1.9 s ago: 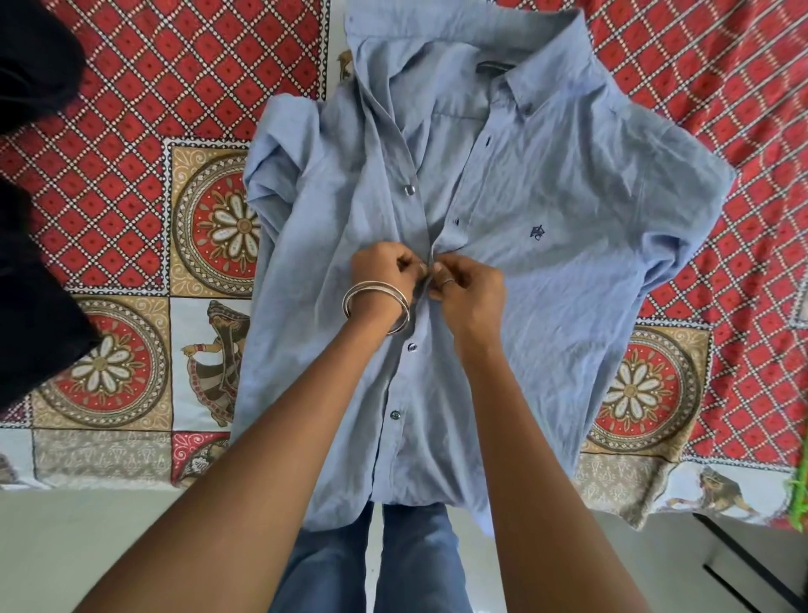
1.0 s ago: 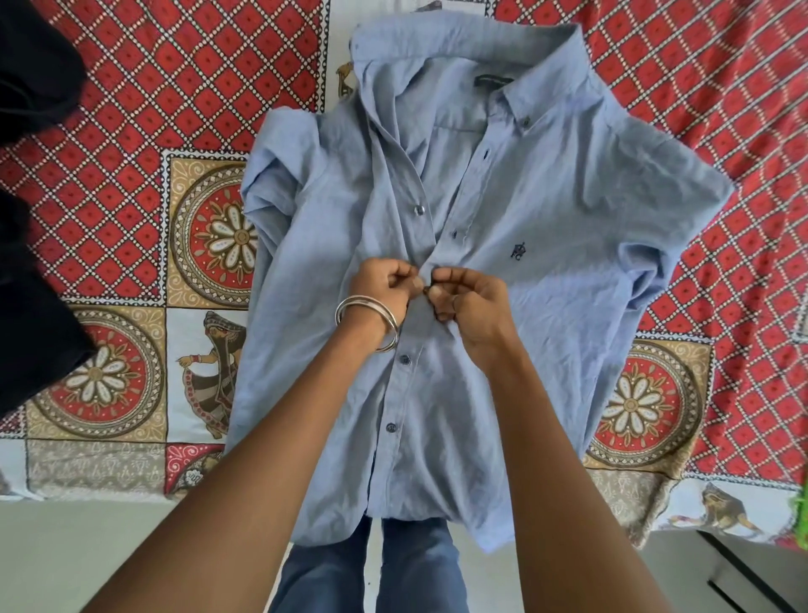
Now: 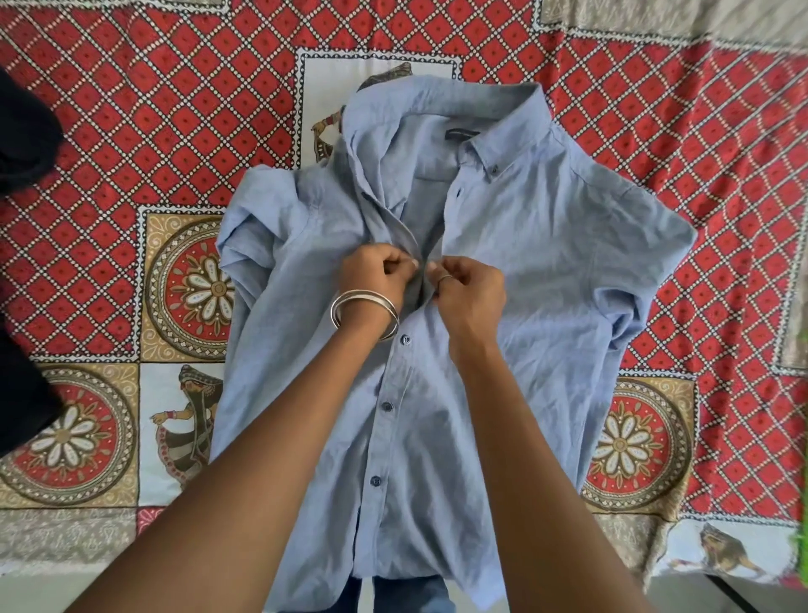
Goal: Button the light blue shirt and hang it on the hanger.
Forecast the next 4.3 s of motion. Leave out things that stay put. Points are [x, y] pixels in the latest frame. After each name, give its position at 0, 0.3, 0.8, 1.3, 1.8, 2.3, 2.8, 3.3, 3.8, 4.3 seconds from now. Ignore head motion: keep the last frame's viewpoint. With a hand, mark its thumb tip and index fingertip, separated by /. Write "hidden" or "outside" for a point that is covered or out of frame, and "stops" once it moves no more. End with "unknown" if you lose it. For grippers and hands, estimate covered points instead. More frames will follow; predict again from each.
light blue shirt: [423, 335] [424, 336] [421, 338] [420, 340] [415, 347] [391, 341] [396, 348] [398, 373] [400, 371] [374, 364]
left hand: [412, 261]/[409, 264] [414, 262]/[412, 269] [426, 249]/[410, 283] [419, 265]/[415, 280] [303, 213]/[295, 200] [195, 202]/[157, 180] [303, 327]/[211, 291] [238, 351]/[217, 351] [334, 359]/[356, 295] [395, 346]/[404, 319]
right hand: [433, 263]/[427, 274] [431, 268]/[425, 284] [425, 278]/[425, 274] [438, 288]/[428, 289] [367, 158]/[392, 162] [485, 215]/[517, 201] [478, 366]/[541, 362] [556, 446]/[555, 445] [439, 413]/[475, 340] [518, 382]/[522, 361]

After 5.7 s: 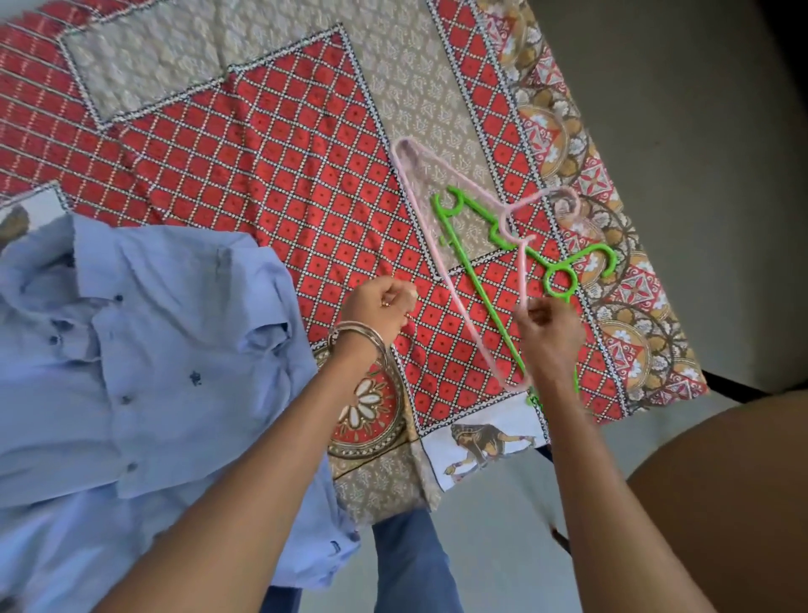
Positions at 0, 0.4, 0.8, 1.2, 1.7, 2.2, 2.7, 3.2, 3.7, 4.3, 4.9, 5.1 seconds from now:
light blue shirt: [139, 423] [139, 423] [139, 423] [139, 423] [177, 419] [167, 424] [150, 416] [156, 420] [150, 426] [153, 422] [141, 417] [122, 415]
pink plastic hanger: [486, 253] [301, 244] [38, 359] outside outside [51, 267] [69, 269] [74, 267] [75, 271] [82, 267] [55, 273] outside
left hand: [413, 290]/[416, 289] [318, 266]/[315, 275] outside/[10, 401] outside outside outside outside outside outside outside outside outside
right hand: [515, 311]/[523, 312] [300, 327]/[309, 322] [17, 353]/[38, 300] outside outside [51, 238]/[50, 248] [70, 251]/[78, 256] [71, 243]/[79, 251] [79, 249]/[87, 258] [82, 255]/[97, 265] [42, 263]/[56, 261] outside

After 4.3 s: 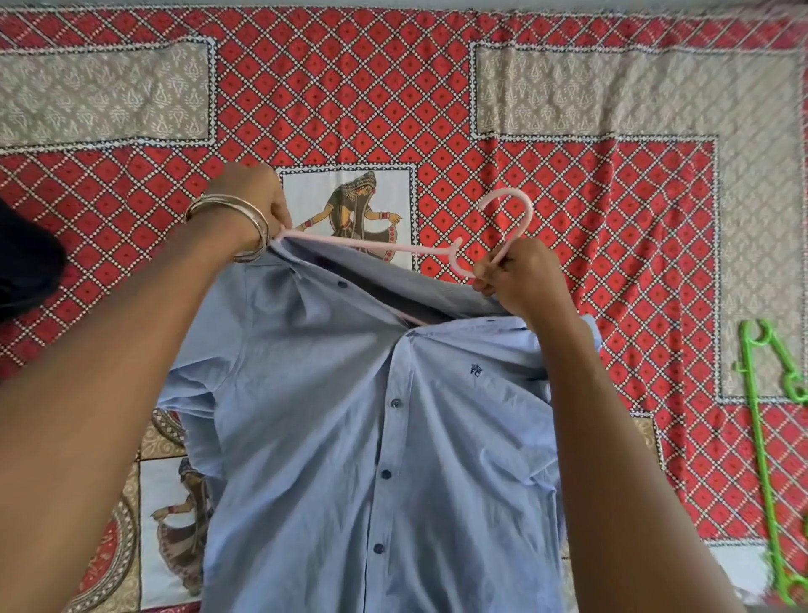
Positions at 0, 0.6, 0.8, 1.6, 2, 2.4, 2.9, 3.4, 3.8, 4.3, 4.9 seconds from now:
light blue shirt: [391, 423] [399, 418] [394, 413] [394, 405] [388, 431] [378, 455] stops
pink plastic hanger: [452, 265] [420, 258] [400, 190] [408, 212] [405, 263] [380, 328] stops
left hand: [279, 227]/[290, 223] [353, 185]/[352, 172] [351, 178]/[338, 167] [307, 387]/[289, 392] [291, 458]/[263, 439] [302, 432]/[294, 407] [374, 370]/[374, 361] [380, 374]/[380, 374] [382, 370]/[385, 372] [379, 361]/[375, 352] [365, 329]/[366, 307]
right hand: [481, 262]/[482, 274] [435, 251]/[438, 252] [410, 180]/[425, 146] [492, 422]/[526, 427] [531, 483]/[542, 484] [442, 430]/[442, 425] [392, 378]/[414, 368] [392, 381]/[390, 369] [388, 379]/[387, 381] [382, 382]/[384, 383] [415, 337]/[423, 326]

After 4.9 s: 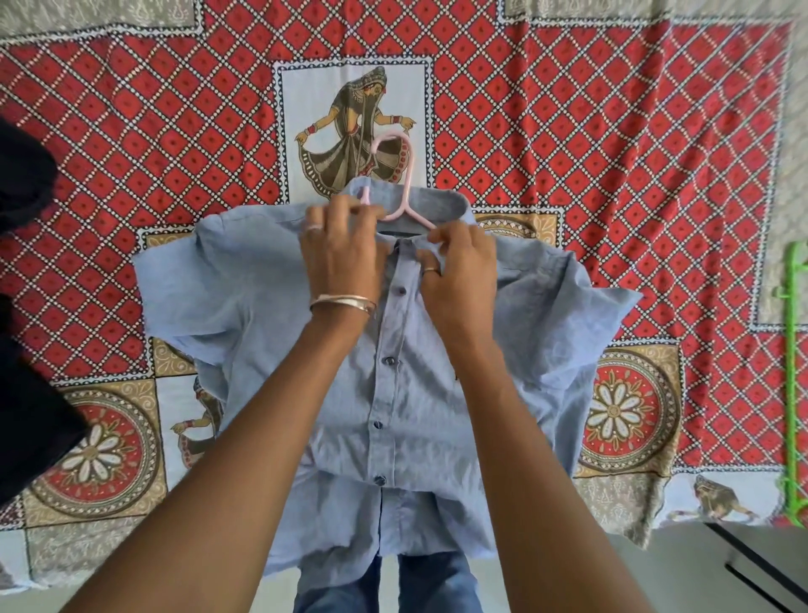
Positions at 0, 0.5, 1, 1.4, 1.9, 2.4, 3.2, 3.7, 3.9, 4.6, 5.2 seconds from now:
light blue shirt: [389, 377] [393, 377] [393, 374] [390, 374] [390, 375] [388, 376] [387, 377] [395, 381] [391, 377] [362, 442] hidden
pink plastic hanger: [391, 215] [391, 215] [391, 215] [391, 215] [391, 215] [391, 215] [391, 215] [378, 212] [378, 201] [286, 174] hidden
left hand: [375, 242]/[376, 216] [395, 219]/[389, 213] [400, 231]/[406, 215] [413, 250]/[405, 189] [406, 254]/[388, 195] [404, 264]/[388, 207] [401, 265]/[403, 203] [322, 254]/[278, 205] [283, 281]/[241, 195] [272, 197]/[235, 76] unknown
right hand: [429, 249]/[438, 236] [422, 266]/[411, 263] [418, 243]/[415, 232] [416, 243]/[410, 236] [422, 238]/[420, 238] [409, 244]/[415, 229] [416, 244]/[428, 262] [406, 191]/[425, 188] [412, 160]/[424, 166] [466, 83]/[452, 47] unknown

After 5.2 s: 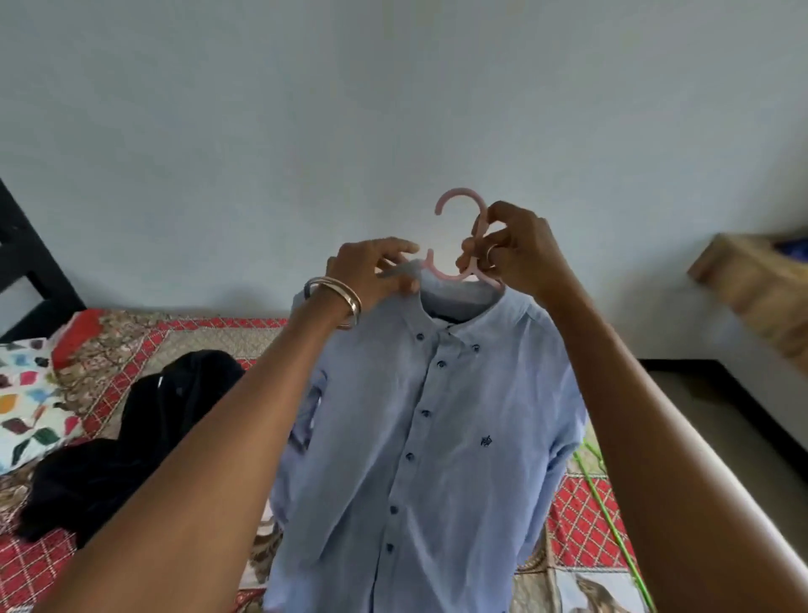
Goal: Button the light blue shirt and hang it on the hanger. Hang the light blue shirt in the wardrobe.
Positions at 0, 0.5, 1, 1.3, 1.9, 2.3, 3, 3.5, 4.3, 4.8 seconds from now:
light blue shirt: [423, 442] [592, 557] hidden hidden hidden hidden hidden hidden hidden hidden
pink plastic hanger: [454, 273] outside hidden hidden hidden hidden hidden hidden hidden hidden
left hand: [416, 281]/[413, 252] [563, 218]/[622, 75] unknown
right hand: [489, 259]/[475, 242] outside unknown

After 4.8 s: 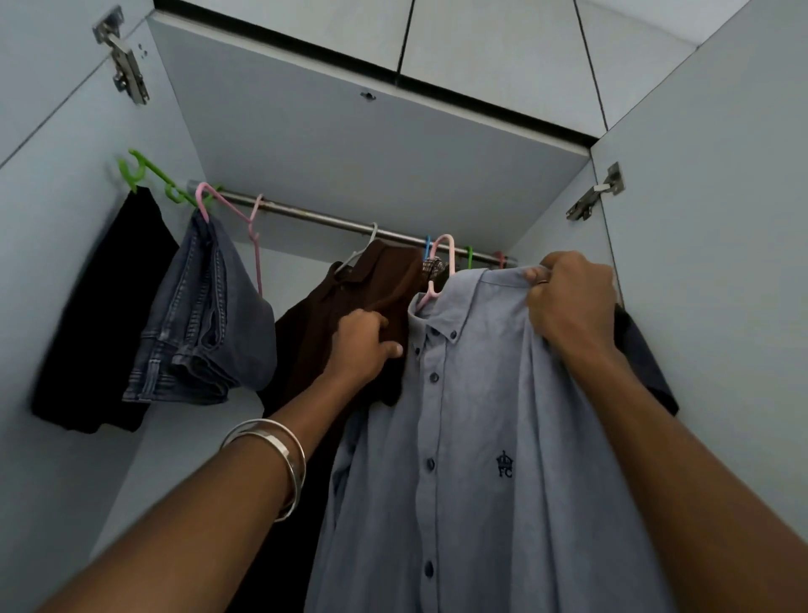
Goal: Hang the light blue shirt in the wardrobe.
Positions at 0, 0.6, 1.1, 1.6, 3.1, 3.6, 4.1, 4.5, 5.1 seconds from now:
light blue shirt: [473, 455] [422, 450] [426, 383] [421, 366] [395, 363] [381, 382] [407, 430] stops
pink plastic hanger: [438, 281] [414, 295] [421, 253] [419, 229] [403, 239] [387, 240] [418, 239] stops
brown shirt: [335, 367] [321, 375] [314, 345] [326, 335] [313, 351] [313, 365] [329, 421] stops
left hand: [399, 346]/[381, 319] [247, 299]/[240, 277] [240, 260]/[232, 238] [338, 258]/[332, 236] [343, 251]/[355, 236] [343, 272]/[359, 239] [380, 328]/[424, 298] [380, 414]/[444, 375] outside/[329, 543]
right hand: [539, 267]/[539, 289] [476, 304]/[474, 303] [471, 252]/[474, 250] [469, 224]/[474, 223] [426, 240]/[431, 242] [380, 231]/[386, 257] [482, 309]/[488, 331] [479, 390]/[460, 406] [466, 462]/[455, 463]

